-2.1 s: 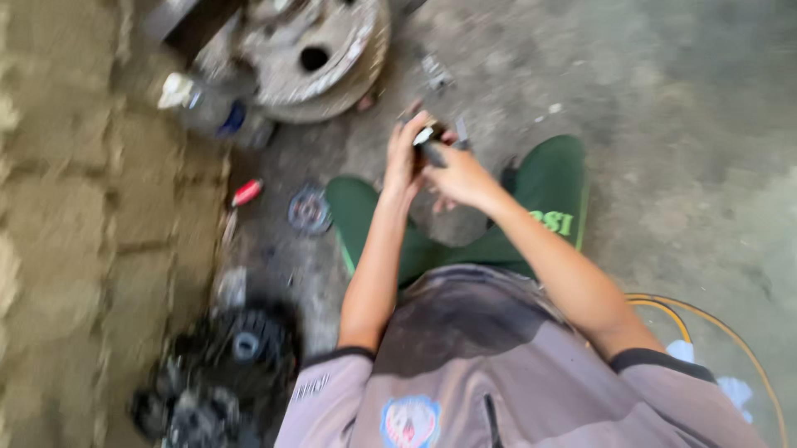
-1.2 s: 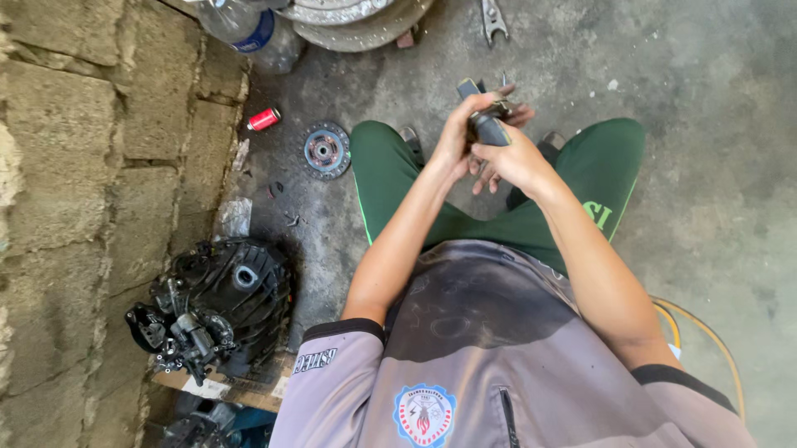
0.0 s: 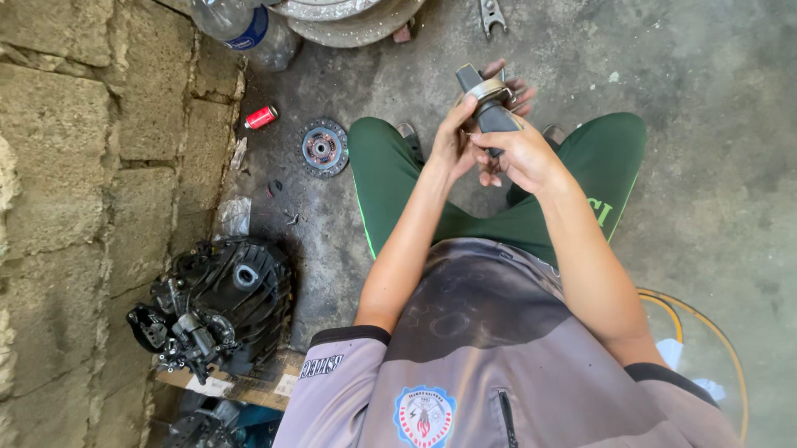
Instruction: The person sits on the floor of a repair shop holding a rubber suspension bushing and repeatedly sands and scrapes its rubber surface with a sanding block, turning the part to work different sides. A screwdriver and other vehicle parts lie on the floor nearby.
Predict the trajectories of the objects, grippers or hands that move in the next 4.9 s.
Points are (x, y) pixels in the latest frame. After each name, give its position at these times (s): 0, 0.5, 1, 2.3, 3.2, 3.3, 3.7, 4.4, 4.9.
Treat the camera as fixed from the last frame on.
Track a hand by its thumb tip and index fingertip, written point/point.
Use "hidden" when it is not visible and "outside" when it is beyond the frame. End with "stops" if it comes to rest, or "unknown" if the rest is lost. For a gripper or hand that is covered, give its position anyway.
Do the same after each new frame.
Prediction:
round metal bearing-like bushing: (491, 97) (471, 95) (477, 99) (453, 87) (465, 115) (467, 108) (478, 115) (457, 109) (465, 114)
dark gray sandpaper sheet: (493, 117) (474, 121) (475, 115) (463, 124) (462, 131) (472, 128) (480, 131) (464, 136) (469, 146)
left hand: (463, 88)/(498, 56) (463, 74)/(473, 42) (467, 80)/(468, 51) (448, 70)/(461, 43) (456, 82)/(474, 83) (447, 90)/(465, 79) (459, 87)/(480, 72) (456, 80)/(478, 81) (468, 94)/(466, 71)
right hand: (477, 136)/(477, 133) (467, 153)/(462, 132) (464, 146)/(459, 128) (459, 152)/(452, 124) (461, 149)/(456, 131) (460, 147)/(459, 143) (466, 157)/(463, 151) (462, 165)/(456, 152) (483, 173)/(469, 129)

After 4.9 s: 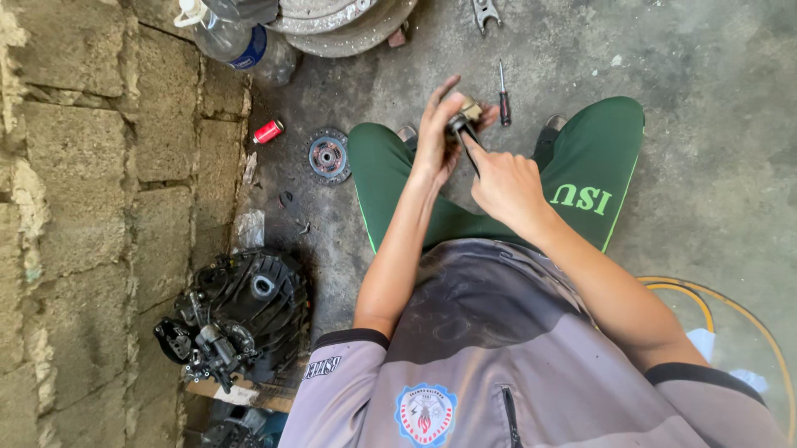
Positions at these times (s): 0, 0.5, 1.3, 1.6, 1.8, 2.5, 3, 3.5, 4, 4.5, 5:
round metal bearing-like bushing: (463, 117) (465, 105) (464, 109) (468, 110) (477, 115) (480, 115) (465, 104) (488, 113) (510, 169) (525, 207) (530, 228)
dark gray sandpaper sheet: (470, 148) (471, 136) (470, 139) (471, 136) (482, 131) (478, 130) (469, 129) (498, 132) (510, 172) (529, 209) (535, 237)
left hand: (463, 97)/(462, 73) (450, 96)/(460, 65) (459, 88)/(460, 74) (468, 95)/(468, 86) (463, 103)/(474, 91) (475, 91)/(469, 75) (451, 77)/(479, 88) (471, 108)/(487, 77) (530, 201)/(500, 83) (542, 240)/(537, 131) (545, 256)/(552, 166)
right hand: (486, 175)/(468, 131) (461, 162)/(463, 156) (472, 160)/(466, 126) (469, 160)/(456, 136) (471, 148)/(469, 139) (469, 158)/(467, 153) (467, 155)/(455, 128) (491, 149)/(486, 150) (480, 162)/(473, 139) (533, 163)/(522, 162) (551, 162)/(549, 182)

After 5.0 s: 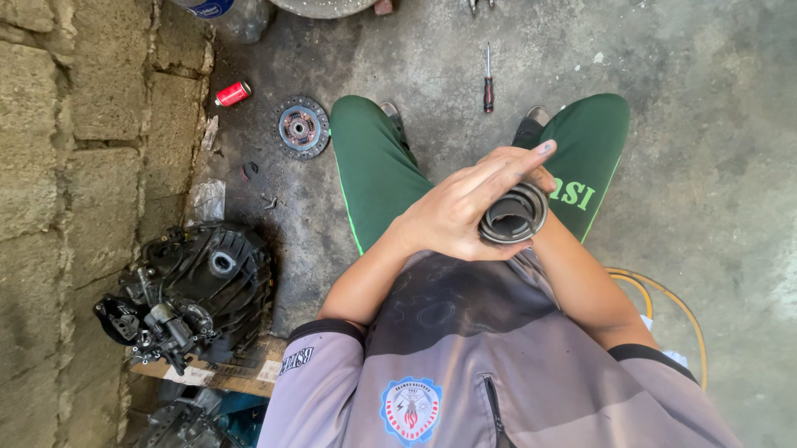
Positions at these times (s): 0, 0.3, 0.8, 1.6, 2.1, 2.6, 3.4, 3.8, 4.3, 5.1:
round metal bearing-like bushing: (513, 213) (511, 227) (514, 231) (517, 232) (510, 145) (484, 115) (474, 85) (458, 86) (463, 84) (449, 80)
dark gray sandpaper sheet: (508, 224) (505, 237) (507, 243) (510, 244) (511, 119) (492, 141) (480, 111) (460, 111) (454, 105) (453, 109)
left hand: (523, 244)/(546, 146) (518, 253)/(549, 168) (522, 257)/(553, 180) (521, 257)/(559, 180) (533, 188)/(505, 62) (484, 113)/(477, 57) (459, 85)/(445, 60) (445, 70)/(461, 59) (448, 67)/(457, 70) (440, 64)/(445, 44)
right hand: (531, 147)/(527, 168) (542, 151)/(542, 185) (483, 188)/(486, 185) (494, 191)/(492, 188) (495, 168)/(491, 159) (476, 159)/(474, 158) (466, 123)/(463, 120) (457, 134)/(447, 129) (458, 122)/(450, 110) (455, 137)/(446, 99)

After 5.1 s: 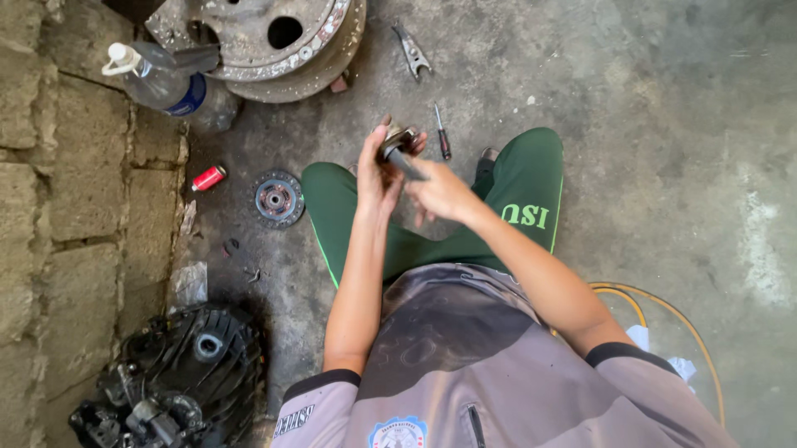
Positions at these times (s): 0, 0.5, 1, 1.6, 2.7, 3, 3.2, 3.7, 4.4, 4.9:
round metal bearing-like bushing: (397, 142) (397, 142) (398, 146) (422, 138) (406, 138) (404, 134) (373, 123) (406, 159) (411, 156) (420, 155)
dark gray sandpaper sheet: (406, 165) (402, 168) (400, 173) (425, 152) (418, 172) (423, 165) (494, 159) (464, 135) (503, 125) (510, 133)
left hand: (385, 130)/(389, 113) (390, 126)/(390, 121) (392, 131)/(390, 128) (404, 130)/(403, 117) (398, 125)/(391, 103) (403, 118)/(373, 89) (409, 125)/(332, 74) (440, 177)/(376, 87) (446, 175)/(390, 116) (462, 179)/(393, 98)
right hand: (412, 190)/(399, 157) (413, 183)/(398, 155) (412, 189)/(397, 159) (424, 170)/(418, 166) (423, 186)/(408, 157) (430, 192)/(416, 161) (485, 186)/(476, 163) (467, 167)/(445, 141) (517, 167)/(491, 163) (559, 132)/(507, 162)

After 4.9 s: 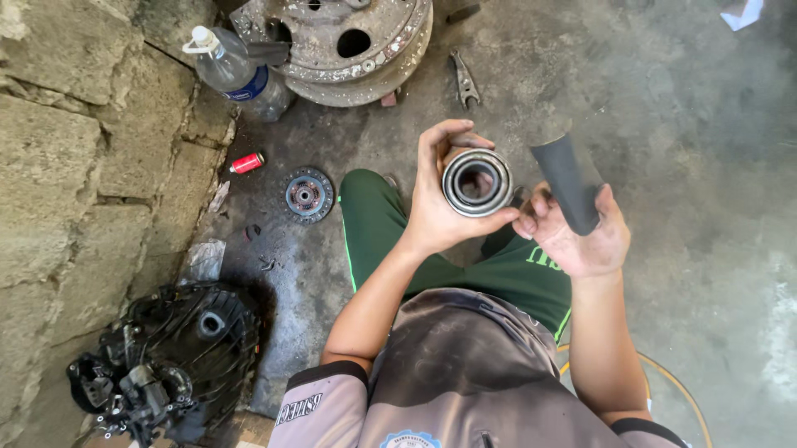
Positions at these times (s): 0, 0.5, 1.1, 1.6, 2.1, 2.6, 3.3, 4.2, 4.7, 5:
round metal bearing-like bushing: (477, 183) (433, 192) (436, 191) (446, 190) (460, 191) (457, 184) (465, 187) (470, 201) stops
dark gray sandpaper sheet: (564, 178) (562, 175) (554, 201) (518, 216) (523, 196) (499, 212) (534, 197) (530, 211) stops
left hand: (514, 213)/(463, 125) (434, 200)/(424, 169) (399, 168)/(445, 145) (413, 163)/(465, 159) (445, 177)/(479, 162) (440, 167)/(472, 156) (442, 155)/(478, 158) (448, 169)/(485, 173) stops
right hand: (614, 186)/(556, 205) (599, 178)/(554, 161) (563, 221)/(554, 175) (521, 238)/(511, 215) (544, 228)/(507, 202) (523, 239)/(502, 212) (546, 214)/(539, 186) (539, 222)/(549, 198) (538, 223)/(557, 199) (532, 222)/(556, 199)

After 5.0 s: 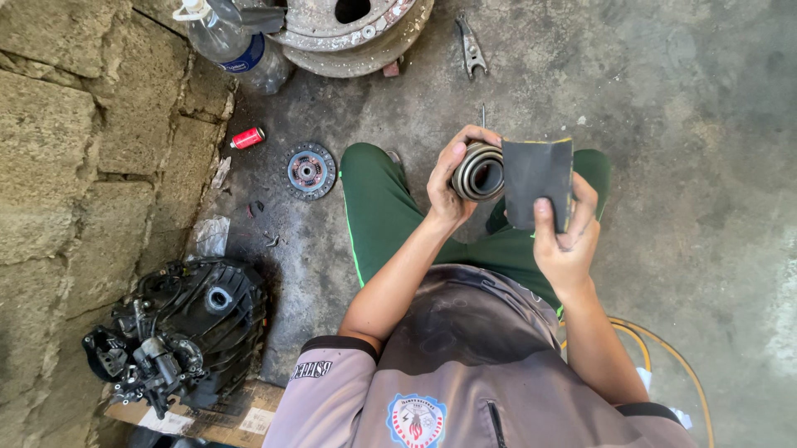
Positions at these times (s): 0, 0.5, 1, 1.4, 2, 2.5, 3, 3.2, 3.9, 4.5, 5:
round metal bearing-like bushing: (479, 173) (486, 180) (489, 182) (487, 182) (488, 178) (487, 179) (488, 182) (485, 186) (492, 173) (486, 153) (487, 154)
dark gray sandpaper sheet: (538, 184) (546, 187) (543, 183) (535, 191) (529, 183) (580, 189) (580, 195) (575, 205) (566, 210) (541, 201) (538, 198)
left hand: (456, 144)/(491, 143) (468, 152)/(502, 153) (476, 156)/(506, 154) (476, 154)/(499, 155) (475, 137)/(507, 154) (471, 136)/(510, 157) (471, 141)/(510, 159) (470, 143)/(510, 165) (472, 140)/(509, 146) (465, 139)/(488, 127) (466, 140)/(490, 129)
right hand: (540, 199)/(565, 175) (535, 200)/(566, 182) (538, 194)/(556, 177) (533, 193)/(544, 178) (530, 181)/(535, 165) (572, 204)/(587, 179) (589, 205)/(593, 182) (586, 209)/(587, 188) (576, 212)/(580, 188) (548, 202)/(547, 180) (549, 198)/(546, 176)

